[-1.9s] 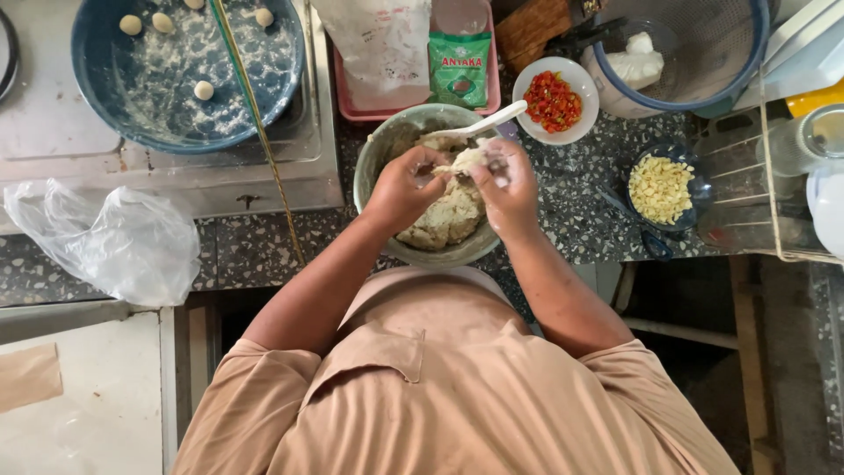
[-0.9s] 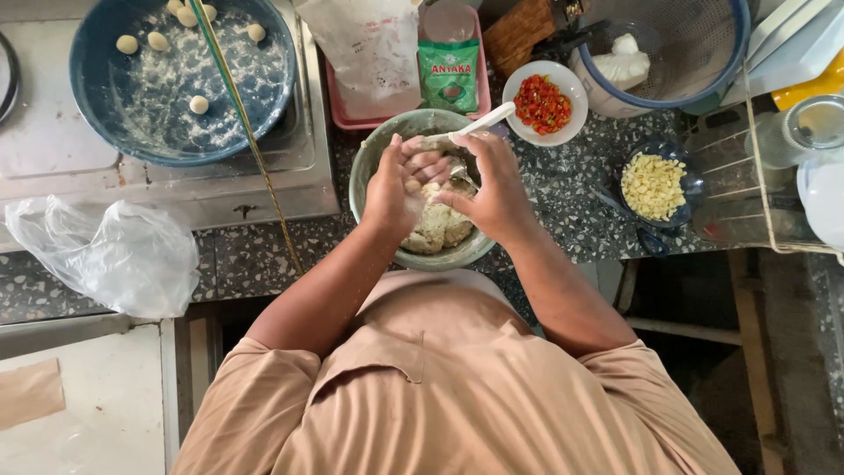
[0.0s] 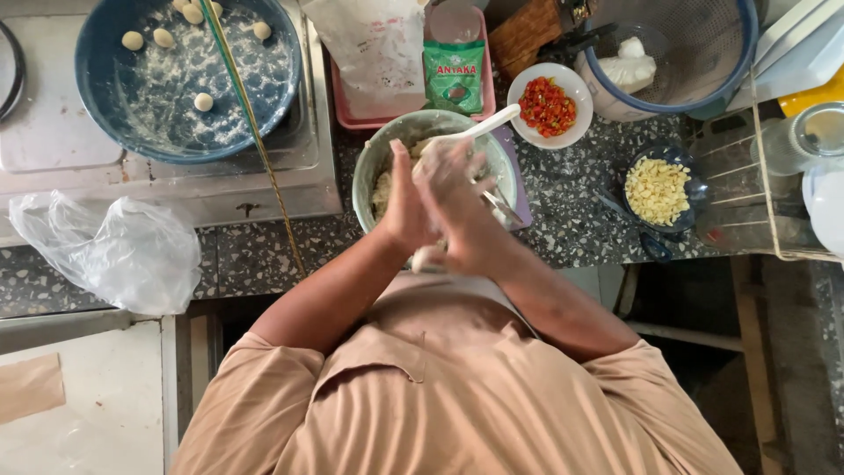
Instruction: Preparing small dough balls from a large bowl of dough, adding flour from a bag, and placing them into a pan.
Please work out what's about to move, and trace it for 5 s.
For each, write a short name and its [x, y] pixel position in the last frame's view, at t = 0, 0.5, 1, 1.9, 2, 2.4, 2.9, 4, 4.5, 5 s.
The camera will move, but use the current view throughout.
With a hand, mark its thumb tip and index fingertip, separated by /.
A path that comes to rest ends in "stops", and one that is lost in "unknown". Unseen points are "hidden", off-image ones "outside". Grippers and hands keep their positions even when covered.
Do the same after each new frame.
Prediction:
small dough ball: hidden hidden hidden hidden hidden hidden [441, 179] [404, 182] hidden hidden
left hand: [387, 146]/[465, 141] [323, 130]/[406, 95] [373, 141]/[447, 125] [347, 129]/[428, 100] [378, 135]/[444, 125] [371, 130]/[447, 120] [412, 153]/[432, 137] [386, 154]/[406, 145] [351, 145]/[427, 127] [380, 147]/[458, 139]
right hand: [417, 260]/[426, 168] [412, 267]/[415, 177] [399, 281]/[402, 183] [417, 255]/[420, 159] [410, 278]/[410, 183] [415, 236]/[409, 180] [445, 191]/[452, 170] [445, 228]/[441, 197] [419, 265]/[415, 183] [421, 257]/[427, 168]

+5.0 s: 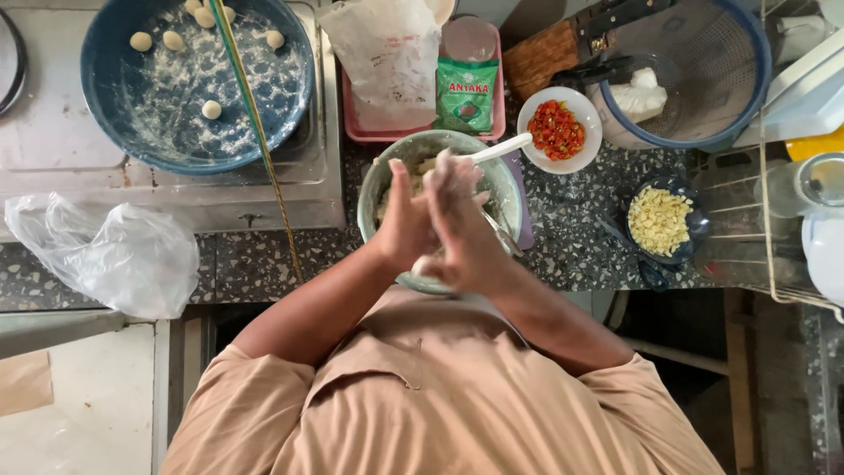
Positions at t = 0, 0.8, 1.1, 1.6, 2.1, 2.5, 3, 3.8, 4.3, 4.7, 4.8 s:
small dough ball: hidden hidden hidden [412, 189] [450, 192] [455, 204] [407, 169] [462, 186] hidden hidden hidden
left hand: [382, 164]/[461, 157] [345, 144]/[436, 115] [371, 152]/[457, 134] [355, 145]/[430, 129] [408, 165]/[442, 152] [438, 195]/[447, 189] [399, 171]/[400, 158] [442, 203]/[441, 176] [376, 150]/[442, 134] [361, 148]/[442, 134] [337, 140]/[424, 116]
right hand: [416, 277]/[428, 190] [408, 321]/[395, 220] [406, 313]/[401, 226] [438, 222]/[434, 194] [450, 207]/[464, 187] [456, 217]/[474, 195] [443, 228]/[438, 184] [455, 205]/[456, 186] [402, 264]/[419, 179] [396, 305]/[400, 215] [398, 313]/[393, 228]

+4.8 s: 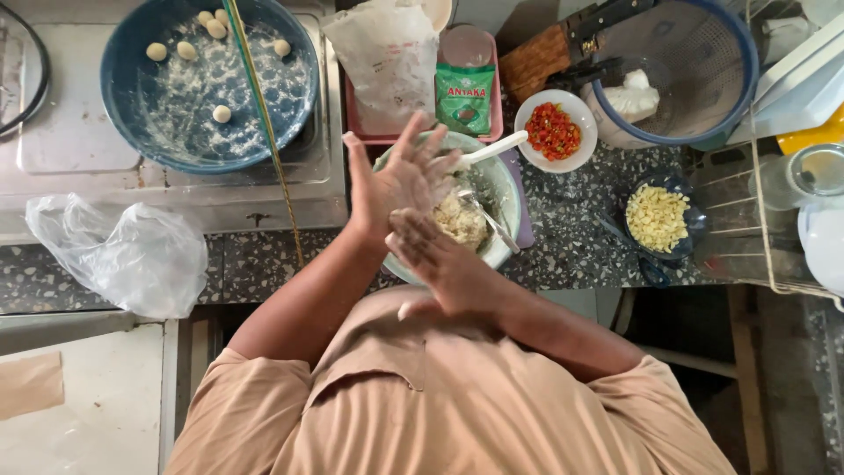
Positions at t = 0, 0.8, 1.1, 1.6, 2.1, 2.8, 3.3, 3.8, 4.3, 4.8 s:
small dough ball: hidden [430, 201] [392, 168] [331, 116] [274, 67] [173, 28] stops
metal spoon: [487, 218] [487, 218] [487, 218] [487, 218] [487, 218] [487, 218] [487, 218] [487, 218] [475, 200] [480, 208]
left hand: [343, 143]/[427, 119] [347, 159]/[434, 138] [350, 156]/[434, 138] [378, 159]/[458, 154] [238, 66]/[282, 62] [705, 240]/[733, 210] [612, 212]/[630, 182] unknown
right hand: [403, 312]/[398, 228] [414, 268]/[424, 183] [406, 289]/[404, 214] [415, 254]/[427, 174] [451, 248]/[450, 201] [526, 88]/[484, 75] [464, 119]/[437, 108] [471, 139]/[453, 126] [491, 222]/[482, 205] [497, 190]/[490, 170]

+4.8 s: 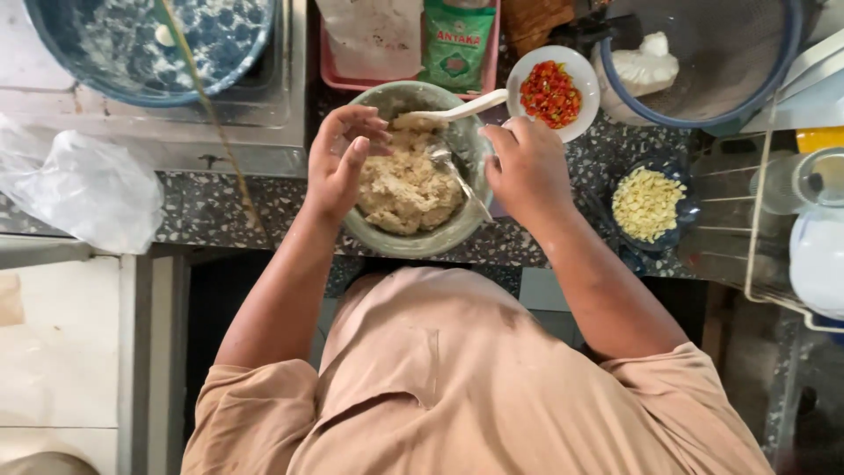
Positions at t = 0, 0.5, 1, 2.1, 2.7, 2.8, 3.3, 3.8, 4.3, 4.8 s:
metal spoon: [462, 182] [456, 156] hidden [444, 184] [447, 188] [442, 194] [428, 184] [407, 212] [416, 223] [458, 176]
left hand: [365, 141]/[369, 112] [348, 136]/[383, 117] [358, 144]/[385, 127] [364, 140]/[383, 128] [367, 142]/[383, 131] [368, 142]/[382, 132] [362, 142]/[377, 132] [362, 146]/[378, 134] [366, 143]/[381, 133] [377, 133]/[416, 137]
right hand: [482, 164]/[477, 140] [478, 169]/[471, 147] [481, 173]/[471, 160] [472, 189]/[466, 189] [471, 204]/[466, 192] [462, 207]/[458, 197] [448, 202]/[442, 187] [425, 226]/[418, 217] [435, 236]/[423, 223] [473, 201]/[468, 180]

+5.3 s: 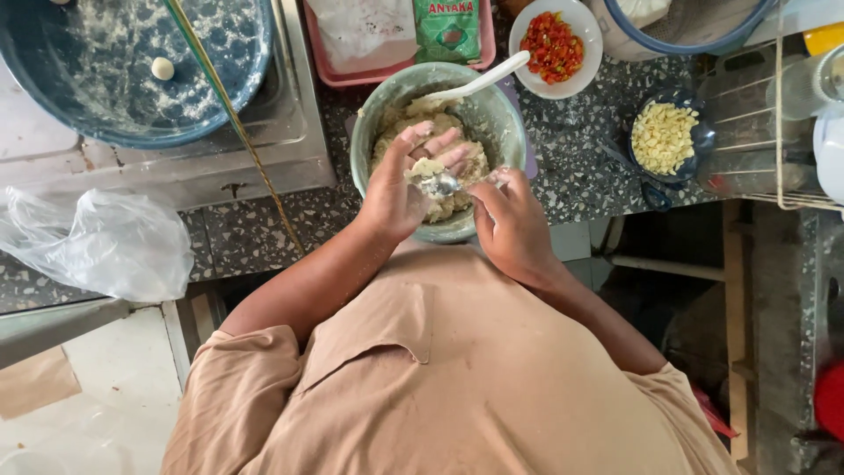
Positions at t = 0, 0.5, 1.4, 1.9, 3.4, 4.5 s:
metal spoon: [455, 186] [461, 183] [501, 163] [476, 171] [471, 186] [466, 184]
small dough ball: [426, 169] [429, 165] [425, 147] [435, 143] [439, 169] [415, 157]
left hand: [406, 134]/[431, 126] [411, 138]/[435, 133] [420, 161]/[416, 136] [433, 152]/[427, 124] [392, 146]/[400, 100] [388, 145]/[411, 128]
right hand: [478, 204]/[474, 186] [479, 206]/[479, 193] [510, 190]/[524, 166] [492, 191]/[492, 175] [462, 198]/[466, 181] [473, 185]/[473, 157]

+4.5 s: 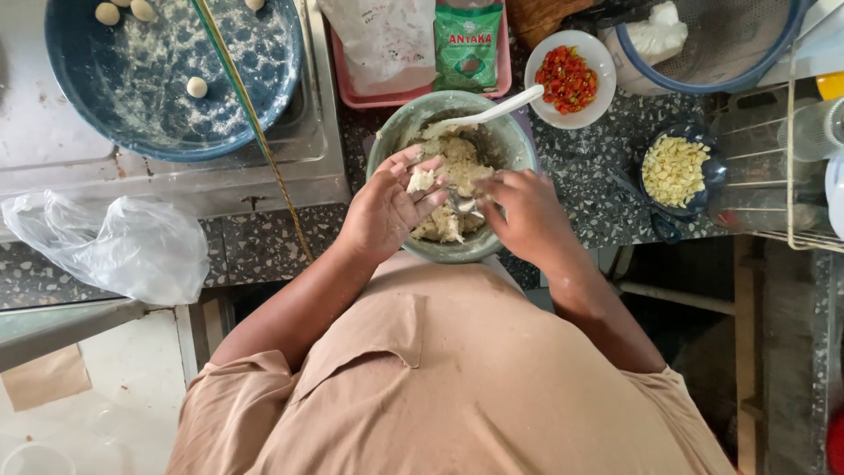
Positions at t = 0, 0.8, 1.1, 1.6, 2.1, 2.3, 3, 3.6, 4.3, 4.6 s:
metal spoon: [471, 206] hidden hidden hidden hidden hidden hidden [472, 213] [481, 169] [476, 180]
small dough ball: [422, 179] hidden hidden hidden hidden hidden hidden [421, 145] [440, 162] [442, 164]
left hand: [397, 168]/[419, 151] [350, 137]/[450, 122] [342, 125]/[444, 95] [367, 126]/[474, 105] [396, 206]/[451, 150] [349, 103]/[471, 62] [391, 254]/[410, 120] [418, 147]/[428, 113] [432, 160]/[440, 130] [435, 162]/[442, 131]
right hand: [478, 207]/[478, 180] [424, 288]/[416, 193] [417, 287]/[409, 187] [403, 272]/[408, 151] [393, 269]/[396, 155] [388, 291]/[397, 163] [392, 255]/[401, 133] [482, 221]/[495, 204] [488, 191]/[484, 183] [483, 203]/[483, 191]

